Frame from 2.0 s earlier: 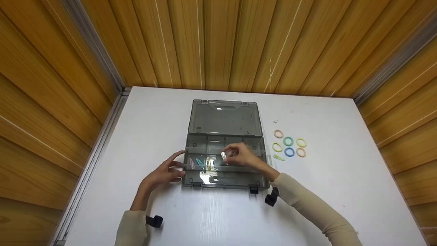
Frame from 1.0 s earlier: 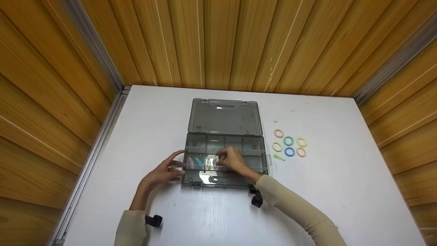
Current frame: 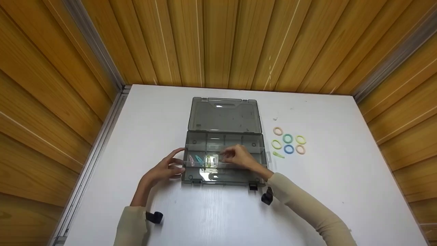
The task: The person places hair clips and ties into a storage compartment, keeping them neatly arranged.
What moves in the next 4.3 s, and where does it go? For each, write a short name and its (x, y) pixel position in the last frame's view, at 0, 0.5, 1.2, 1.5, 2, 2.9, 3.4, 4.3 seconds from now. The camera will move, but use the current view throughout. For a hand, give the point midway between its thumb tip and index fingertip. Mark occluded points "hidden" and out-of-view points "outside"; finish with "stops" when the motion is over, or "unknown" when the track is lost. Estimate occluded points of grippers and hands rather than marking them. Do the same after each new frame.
right hand: (225, 161) (217, 161) (222, 164) (224, 163) (221, 162) (266, 145) (281, 156) (283, 158)

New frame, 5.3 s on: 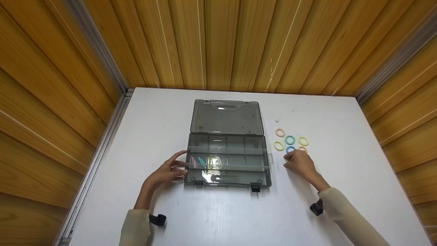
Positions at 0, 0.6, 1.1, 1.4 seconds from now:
lime green hair clip: hidden hidden (289, 162) (281, 153)
right hand: (288, 164) (294, 166) (294, 164) (284, 155)

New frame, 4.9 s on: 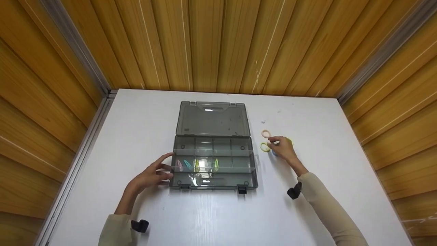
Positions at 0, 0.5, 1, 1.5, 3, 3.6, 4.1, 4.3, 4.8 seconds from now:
yellow-green hair tie: (265, 147) (263, 148) (263, 148) (252, 138) (190, 146) (184, 146) (181, 149) stops
right hand: (272, 143) (270, 150) (270, 147) (258, 139) (197, 146) (191, 146) (190, 148) (189, 148) (203, 139)

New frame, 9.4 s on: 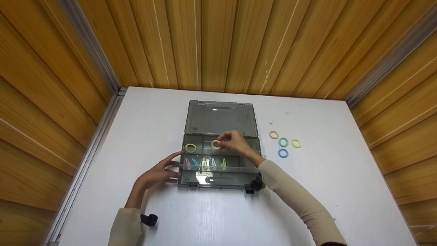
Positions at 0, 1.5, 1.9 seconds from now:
peach hair tie: (216, 144) (201, 148) (201, 148)
right hand: (222, 145) (229, 138) (282, 132)

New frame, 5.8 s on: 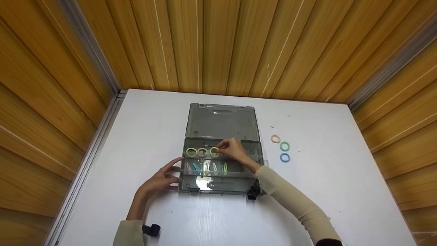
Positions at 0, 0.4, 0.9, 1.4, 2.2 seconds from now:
right hand: (221, 152) (225, 151) (265, 139) (293, 143) (291, 143)

